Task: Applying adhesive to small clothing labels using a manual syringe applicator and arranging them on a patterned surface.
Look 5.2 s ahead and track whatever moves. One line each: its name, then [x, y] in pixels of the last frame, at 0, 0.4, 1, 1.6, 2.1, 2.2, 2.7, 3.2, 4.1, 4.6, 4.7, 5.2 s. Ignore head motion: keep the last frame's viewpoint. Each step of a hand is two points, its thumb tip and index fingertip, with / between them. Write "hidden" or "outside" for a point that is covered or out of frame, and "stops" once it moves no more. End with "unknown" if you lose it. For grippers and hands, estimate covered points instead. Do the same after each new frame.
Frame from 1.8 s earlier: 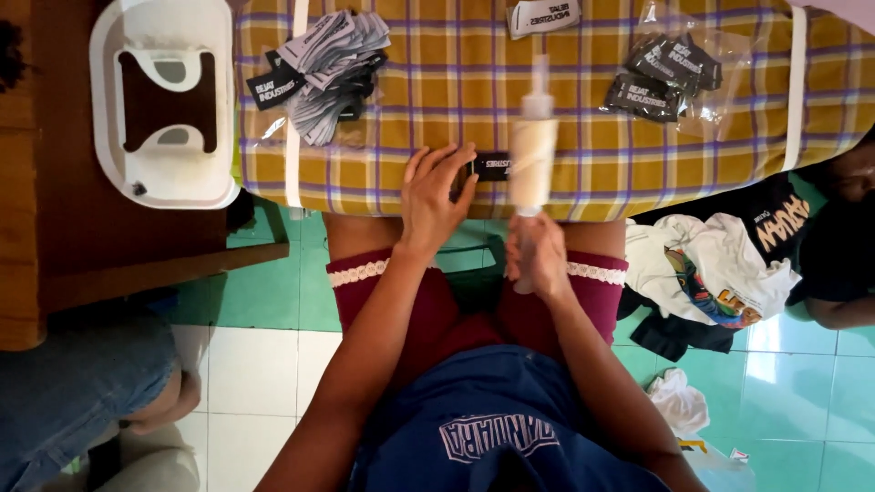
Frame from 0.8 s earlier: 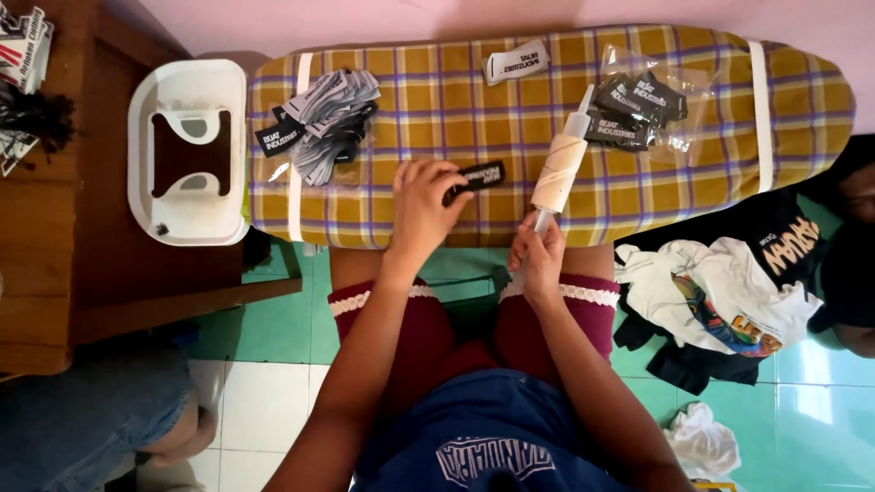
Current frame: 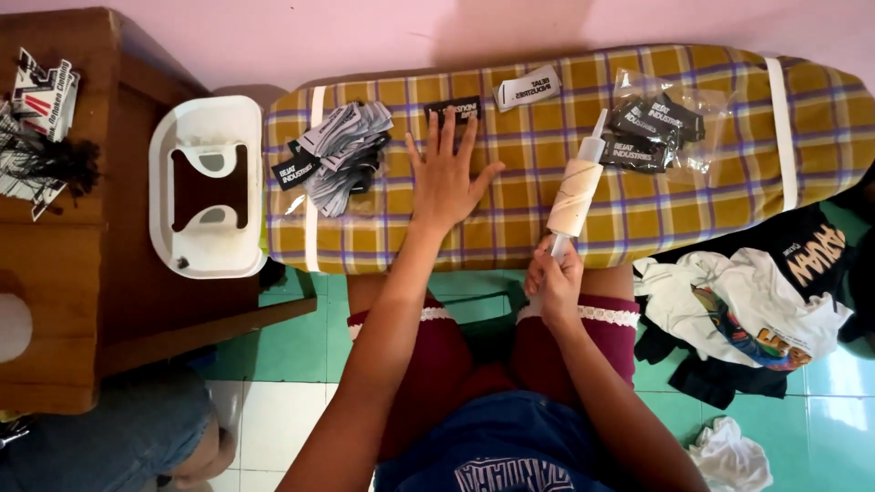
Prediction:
syringe with a tape-covered cardboard roll: [574, 197] [576, 197] [575, 198] [574, 198] [577, 200] [580, 200] [574, 195] [574, 198] [577, 195] [568, 201] [578, 200] [512, 229]
black and grey clothing label: hidden hidden hidden hidden hidden hidden hidden [470, 166] [506, 221] [505, 229] [507, 232] [491, 234]
left hand: [504, 160]/[475, 118] [509, 165]/[480, 113] [504, 166]/[472, 121] [505, 165]/[471, 112] [367, 123]/[360, 116] [351, 130]/[327, 113] [336, 133]/[333, 128] [466, 182]/[467, 178] [486, 266]/[490, 223] [491, 259]/[494, 232] stops
right hand: [539, 250]/[540, 250] [539, 251]/[540, 250] [539, 249]/[541, 249] [538, 250]/[539, 250] [538, 251]/[537, 252] [540, 250]/[540, 251] [537, 250]/[537, 251] [537, 251]/[538, 252] [547, 248]/[544, 248] [531, 260]/[535, 259] [535, 259]/[541, 258] [523, 276]/[503, 289]

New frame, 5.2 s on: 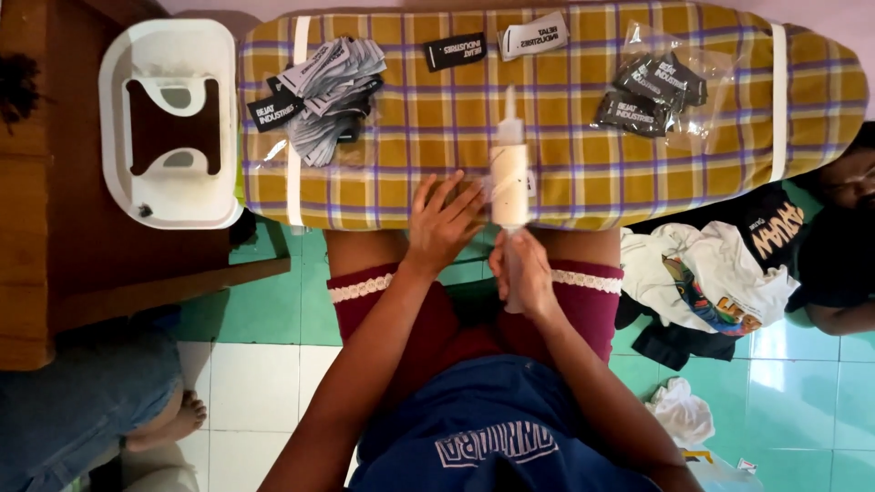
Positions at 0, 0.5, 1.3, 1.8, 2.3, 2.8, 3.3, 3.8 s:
syringe with a tape-covered cardboard roll: [510, 184] [560, 179] [570, 175] [539, 176] [524, 184] [581, 183] [540, 181] [650, 136]
black and grey clothing label: [487, 189] [507, 186] [508, 187] [500, 187] [494, 189] [505, 185] stops
right hand: [519, 233]/[496, 246] [553, 234]/[534, 246] [562, 234]/[547, 245] [544, 236]/[528, 250] [531, 247]/[518, 262] [566, 234]/[550, 244] [542, 233]/[525, 244] [596, 140]/[588, 161]

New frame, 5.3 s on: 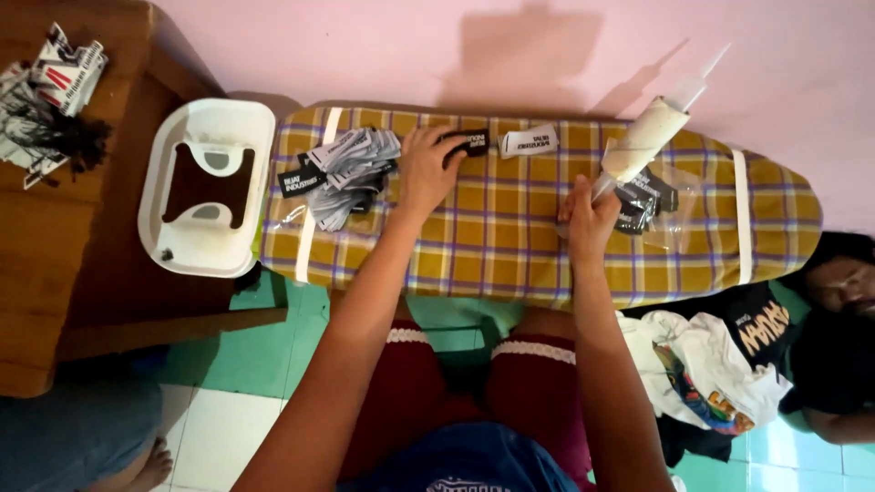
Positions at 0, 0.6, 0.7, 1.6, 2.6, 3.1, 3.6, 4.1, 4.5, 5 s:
left hand: [467, 153]/[466, 143] [476, 188]/[480, 185] [450, 183]/[456, 181] [331, 155]/[328, 143] [420, 118]/[404, 51] [415, 129]/[412, 66] [408, 126]/[397, 71] [371, 119]/[361, 96] [358, 172]/[353, 176] [446, 213]/[444, 207]

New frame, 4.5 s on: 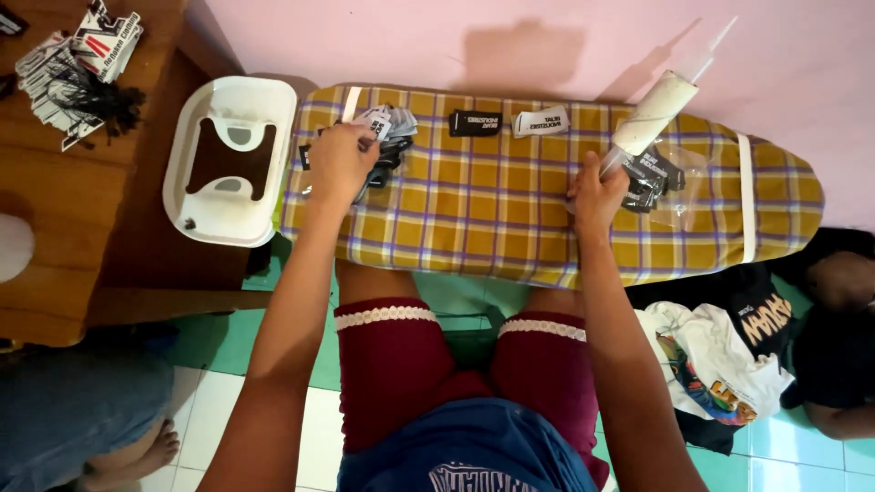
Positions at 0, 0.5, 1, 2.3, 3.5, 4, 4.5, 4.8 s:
syringe with a tape-covered cardboard roll: [655, 112] [654, 117] [635, 113] [552, 239] [530, 257] [555, 261] [548, 255] [517, 252]
black and grey clothing label: hidden [480, 196] [491, 219] [501, 234] [498, 238] [505, 237] [505, 238] [493, 236]
left hand: [379, 148]/[374, 152] [466, 181]/[464, 176] [491, 268]/[483, 232] [479, 249]/[487, 236] stops
right hand: [593, 156]/[585, 179] [593, 159]/[584, 182] [591, 159]/[579, 178] [534, 290]/[523, 297] [514, 299]/[501, 309] [525, 302]/[518, 312] [538, 297]/[512, 298] [513, 295]/[497, 287]

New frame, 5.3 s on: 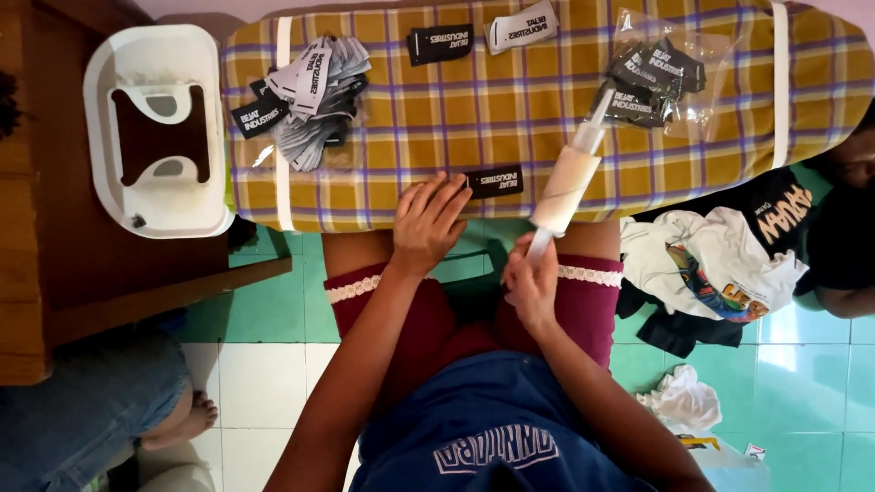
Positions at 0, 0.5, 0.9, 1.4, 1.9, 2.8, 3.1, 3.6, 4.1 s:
syringe with a tape-covered cardboard roll: [565, 190] [568, 202] [543, 187] [576, 188] [489, 183] [709, 170] [653, 34] [654, 6] [658, 7]
black and grey clothing label: [492, 182] [492, 183] [493, 183] [476, 176] [454, 181] [464, 177] [462, 180] [461, 167] [453, 45]
left hand: [465, 207]/[470, 188] [466, 207]/[471, 189] [475, 216]/[472, 193] [455, 185]/[454, 164] [439, 184]/[433, 145] [434, 181]/[445, 170] [437, 184]/[443, 170] [457, 170]/[456, 162] [441, 73]/[443, 58]
right hand: [513, 254]/[515, 245] [516, 254]/[510, 252] [517, 245]/[510, 251] [530, 239]/[525, 238] [508, 245]/[493, 250] [594, 163]/[598, 175] [578, 44]/[580, 67] [575, 34]/[566, 85] [578, 34]/[565, 84]

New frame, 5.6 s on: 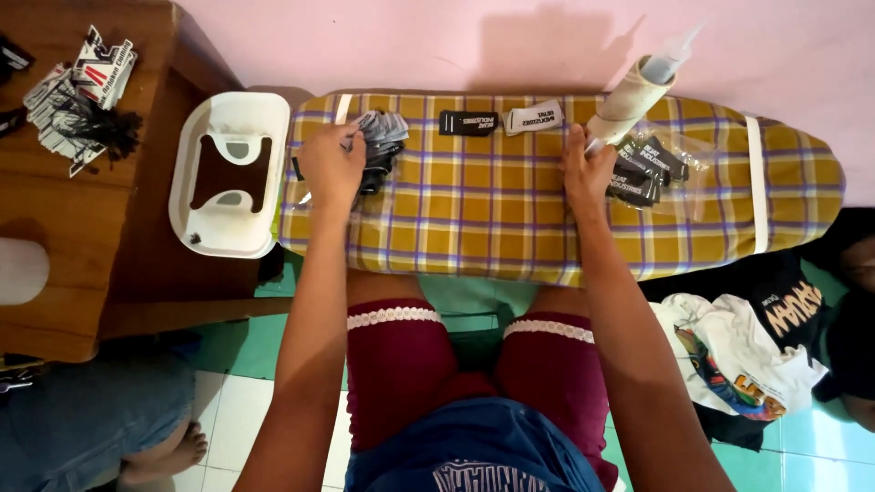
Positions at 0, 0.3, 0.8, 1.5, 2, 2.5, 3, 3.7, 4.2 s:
syringe with a tape-covered cardboard roll: [630, 100] [628, 101] [617, 109] [592, 231] [513, 258] [502, 252] stops
black and grey clothing label: [351, 139] [483, 203] [498, 241] [492, 238] [485, 231] [496, 235] stops
left hand: [361, 136]/[359, 132] [480, 196]/[482, 187] [473, 280]/[481, 242] [460, 252]/[475, 239] stops
right hand: [568, 120]/[561, 157] [560, 121]/[569, 148] [565, 132]/[567, 146] [529, 261]/[539, 265] [517, 299]/[501, 317] [502, 296]/[487, 308] [502, 301]/[486, 313] [509, 299]/[494, 310] [513, 301]/[499, 312]

